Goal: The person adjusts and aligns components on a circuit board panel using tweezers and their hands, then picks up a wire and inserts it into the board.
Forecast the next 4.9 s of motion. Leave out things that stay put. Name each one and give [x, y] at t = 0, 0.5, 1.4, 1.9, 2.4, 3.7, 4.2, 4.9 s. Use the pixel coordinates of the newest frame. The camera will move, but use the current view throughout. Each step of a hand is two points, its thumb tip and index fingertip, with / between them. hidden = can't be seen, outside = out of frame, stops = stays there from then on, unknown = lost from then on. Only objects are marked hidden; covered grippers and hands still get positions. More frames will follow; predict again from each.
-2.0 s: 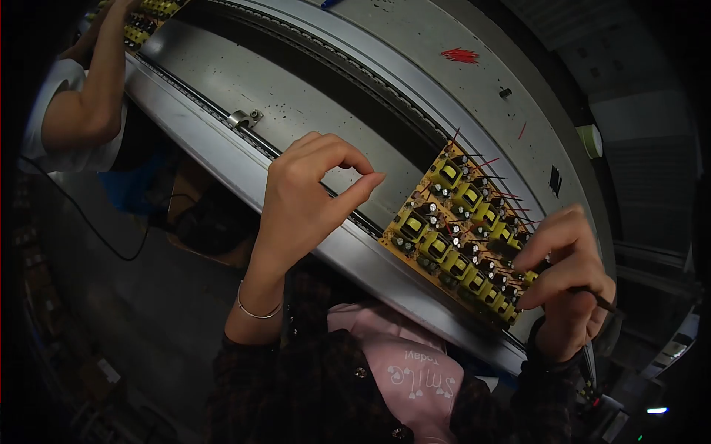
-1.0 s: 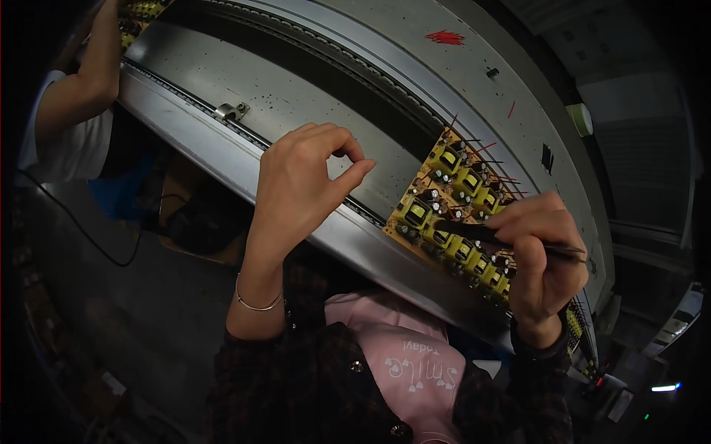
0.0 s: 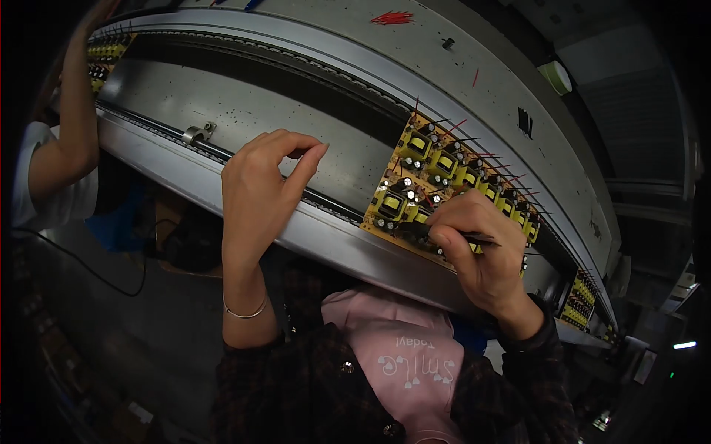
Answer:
black tweezers: [455, 234] [462, 231] [500, 268] [530, 266] [516, 274] [535, 287] [536, 287] [552, 297]
left hand: [318, 153]/[311, 153] [325, 157]/[317, 156] [321, 154]/[315, 149] [313, 146]/[307, 139] [310, 143]/[302, 138] [294, 139]/[286, 134] [289, 139]/[283, 132] [272, 135]/[268, 129]
right hand: [426, 233]/[433, 234] [441, 230]/[447, 232] [473, 264]/[482, 266] [511, 265]/[518, 268] [498, 270]/[505, 274] [525, 286]/[530, 290] [524, 281]/[529, 285] [543, 292]/[548, 298]

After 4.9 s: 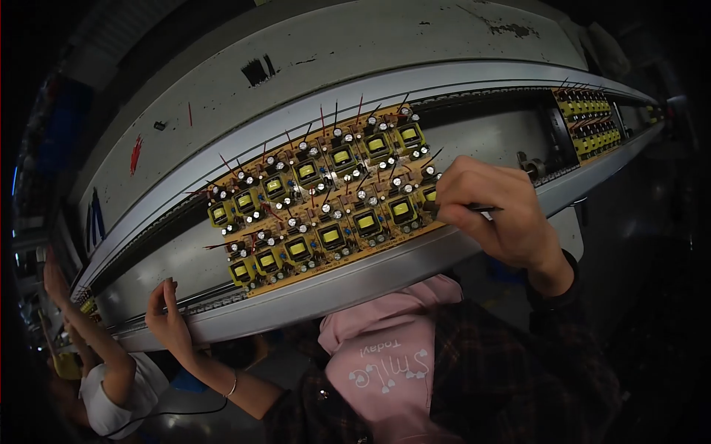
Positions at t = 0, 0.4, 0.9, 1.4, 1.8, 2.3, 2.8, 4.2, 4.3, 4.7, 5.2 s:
black tweezers: [462, 208] [471, 212] [511, 203] [505, 197] [479, 172] [489, 182] [447, 203] [314, 266] [300, 271] [278, 300] [237, 299]
left hand: [169, 286]/[169, 280] [167, 286]/[169, 281] [165, 288]/[167, 283] [163, 289]/[166, 285] [161, 289]/[164, 285] [160, 288]/[162, 284] [159, 290]/[161, 286] [154, 289]/[156, 287] stops
right hand: [434, 217]/[456, 213] [430, 224]/[452, 218] [482, 211]/[496, 214] [483, 201]/[495, 205] [460, 178]/[462, 181] [483, 193]/[484, 183] [443, 220]/[446, 209] [312, 279]/[307, 270] [299, 285]/[291, 275] [278, 309]/[269, 302] [257, 327]/[242, 315]

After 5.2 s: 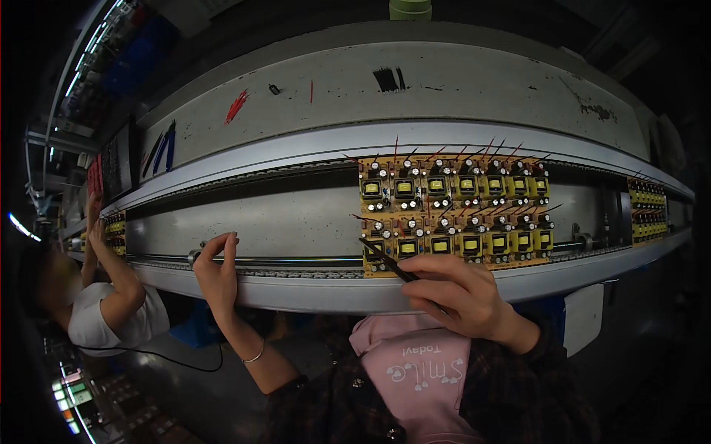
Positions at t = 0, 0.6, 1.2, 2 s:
black tweezers: [405, 275] [427, 216] [468, 200] [502, 219]
left hand: [233, 238]/[232, 237] [236, 237]/[235, 236] [345, 172]/[346, 162] [356, 176]/[362, 156]
right hand: [414, 307]/[410, 292] [424, 236]/[418, 211] [467, 222]/[463, 198] [500, 225]/[498, 206]

